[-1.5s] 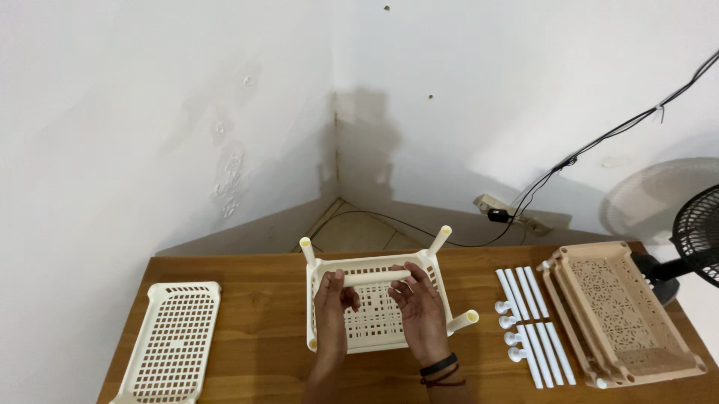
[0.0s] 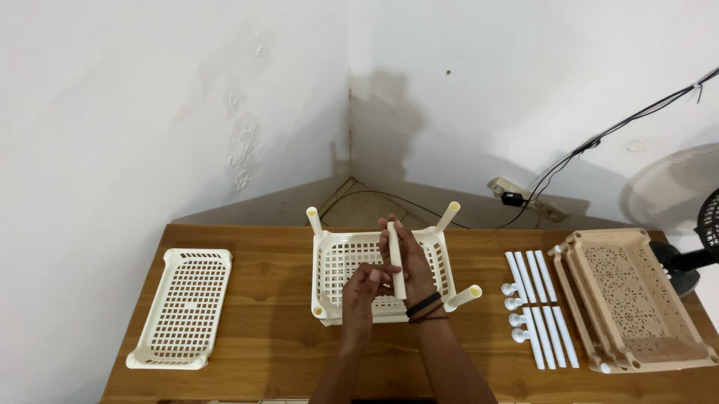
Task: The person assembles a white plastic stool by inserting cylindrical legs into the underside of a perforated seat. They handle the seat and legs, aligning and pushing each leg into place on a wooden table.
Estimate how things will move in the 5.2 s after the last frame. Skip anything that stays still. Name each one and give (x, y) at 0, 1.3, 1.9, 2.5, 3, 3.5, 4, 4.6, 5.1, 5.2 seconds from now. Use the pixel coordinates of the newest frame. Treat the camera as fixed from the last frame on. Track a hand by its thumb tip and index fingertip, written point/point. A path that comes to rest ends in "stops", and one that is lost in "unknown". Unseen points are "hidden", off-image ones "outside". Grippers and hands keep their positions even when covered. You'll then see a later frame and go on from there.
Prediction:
left hand: (373, 271)/(387, 279) (395, 237)/(395, 218) (387, 234)/(386, 218) (382, 232)/(384, 219) (384, 234)/(384, 220) (379, 234)/(378, 219) (366, 237)/(363, 233) (357, 256)/(356, 245) (355, 256)/(357, 261) (354, 255)/(355, 261)
right hand: (399, 224)/(391, 220) (408, 284)/(391, 282) (399, 279)/(379, 278) (394, 277)/(375, 275) (395, 277)/(378, 276) (397, 282)/(380, 279) (417, 272)/(409, 263) (423, 258)/(415, 246) stops

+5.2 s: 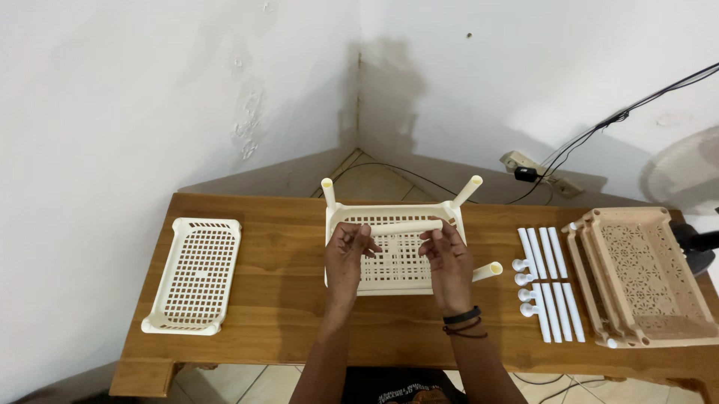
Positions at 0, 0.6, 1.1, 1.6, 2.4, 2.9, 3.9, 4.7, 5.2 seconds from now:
cream plastic tube leg: (404, 227) (406, 224) (400, 226) (400, 230) (395, 230) (391, 228) (390, 233) stops
left hand: (366, 229)/(367, 236) (368, 226)/(371, 224) (375, 231)/(363, 221) (387, 234)/(363, 218) (383, 232)/(358, 223) (379, 229)/(356, 222) (374, 227)/(356, 227) (372, 223)/(357, 238) (374, 225)/(361, 233)
right hand: (439, 233)/(432, 221) (432, 239)/(444, 216) (427, 242)/(440, 216) (419, 242)/(434, 227) (423, 236)/(428, 225) (422, 240)/(425, 227) (427, 241)/(422, 231) (427, 244)/(423, 236) (428, 245)/(425, 236)

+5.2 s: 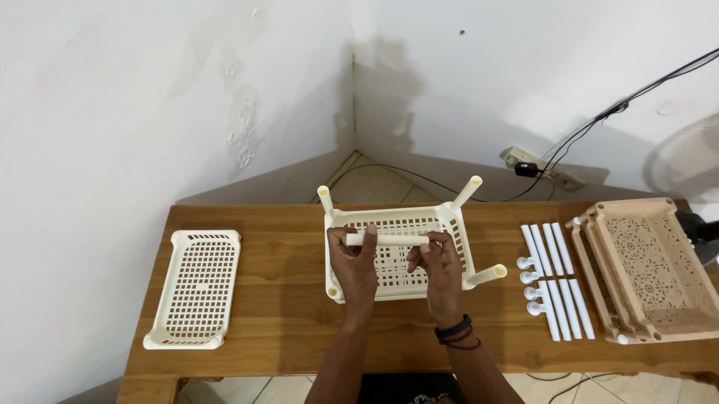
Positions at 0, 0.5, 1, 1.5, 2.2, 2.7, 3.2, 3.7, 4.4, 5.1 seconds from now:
cream plastic tube leg: (388, 240) (390, 239) (387, 236) (385, 232) (384, 226) (383, 227) (383, 223) (386, 222) stops
left hand: (371, 228)/(358, 236) (371, 230)/(359, 238) (370, 225)/(356, 231) (369, 227)/(350, 227) (370, 224)/(349, 221) (368, 225)/(349, 220) (368, 223)/(348, 220) (372, 222)/(351, 214) (382, 227)/(359, 221) (377, 228)/(355, 221)
right hand: (427, 245)/(424, 236) (427, 248)/(425, 237) (425, 243)/(423, 235) (423, 236)/(417, 227) (423, 231)/(419, 220) (422, 230)/(417, 222) (422, 226)/(418, 217) (424, 226)/(418, 217) (427, 221)/(425, 214) (423, 229)/(422, 219)

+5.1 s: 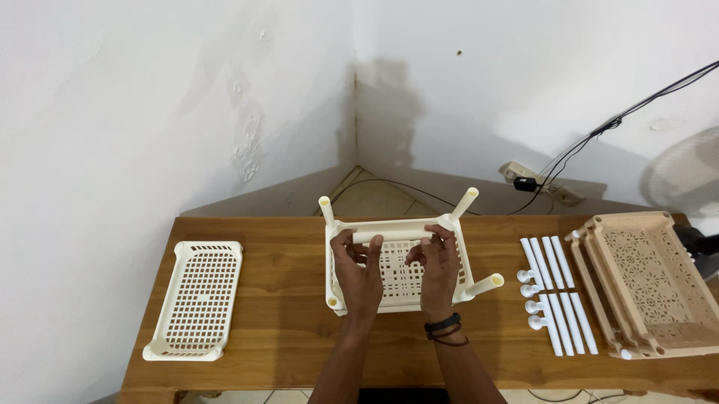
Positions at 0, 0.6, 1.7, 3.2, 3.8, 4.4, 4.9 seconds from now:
cream plastic tube leg: (392, 236) (393, 231) (426, 259) (408, 278) (334, 298) (255, 298) (254, 271)
left hand: (380, 239)/(358, 231) (380, 235)/(357, 219) (429, 272)/(430, 249) (416, 251)/(402, 230) (344, 268)/(332, 248) (266, 274)/(258, 259) (261, 252)/(253, 243)
right hand: (426, 240)/(425, 229) (421, 241)/(429, 231) (404, 256)/(407, 240) (407, 292)/(403, 261) (340, 315)/(338, 283) (258, 311)/(265, 287) (255, 282)/(268, 256)

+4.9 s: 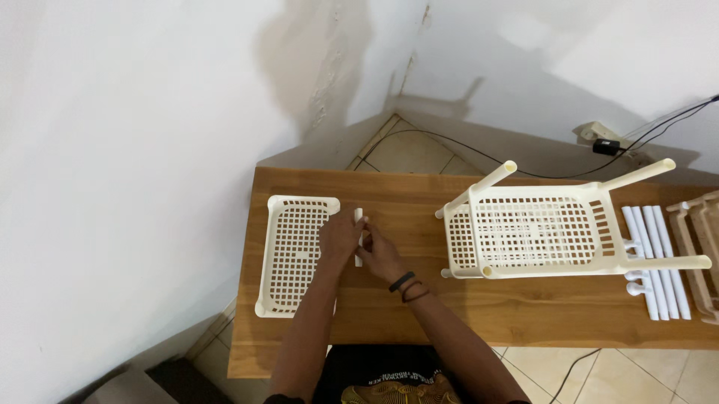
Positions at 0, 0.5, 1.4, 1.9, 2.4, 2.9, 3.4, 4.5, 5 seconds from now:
cream plastic tube leg: (358, 237) (355, 234) (359, 231) (344, 222) stops
left hand: (366, 218)/(354, 208) (362, 210)/(354, 200) (366, 205)/(353, 185) (381, 222)/(371, 212) (370, 237)/(352, 223) (370, 243)/(342, 226) (373, 243)/(348, 223) (524, 278)/(497, 243) (640, 281)/(637, 226)
right hand: (355, 248)/(364, 223) (350, 239)/(360, 219) (352, 245)/(362, 225) (396, 258)/(399, 238) (406, 264)/(406, 247) (400, 281)/(399, 261) (399, 280)/(398, 261) (554, 273)/(576, 238) (678, 265)/(704, 228)

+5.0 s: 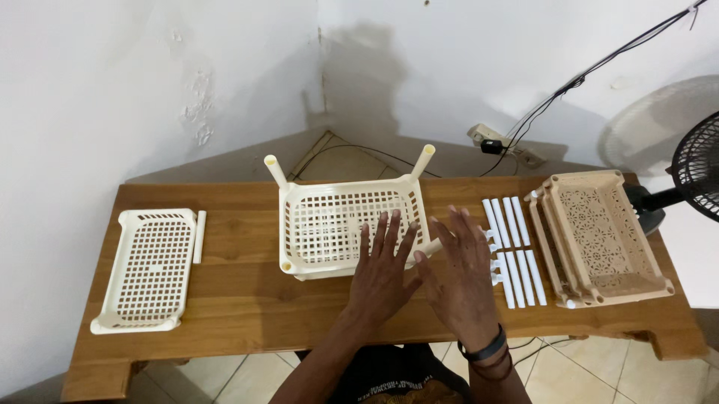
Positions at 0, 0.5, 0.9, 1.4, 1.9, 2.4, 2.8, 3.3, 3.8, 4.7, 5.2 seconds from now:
cream plastic tube leg: (429, 249) (429, 249) (429, 249) (429, 249) (429, 249) (447, 239) (448, 236) (448, 236) (448, 237) (451, 233) (449, 229)
left hand: (427, 274)/(413, 223) (428, 263)/(416, 215) (431, 254)/(422, 208) (429, 251)/(429, 210) (433, 261)/(431, 216) (431, 263)/(433, 211) (431, 265)/(429, 214) (431, 259)/(431, 209) (430, 255)/(433, 208) (436, 261)/(434, 208) (435, 254)/(434, 206)
right hand: (418, 257)/(435, 220) (420, 255)/(435, 214) (421, 246)/(436, 208) (424, 237)/(427, 213) (428, 229)/(428, 212) (434, 216)/(429, 218) (436, 214)/(428, 221) (436, 228)/(431, 229) (426, 223)/(429, 246) (431, 217)/(437, 245) (430, 238)/(442, 242)

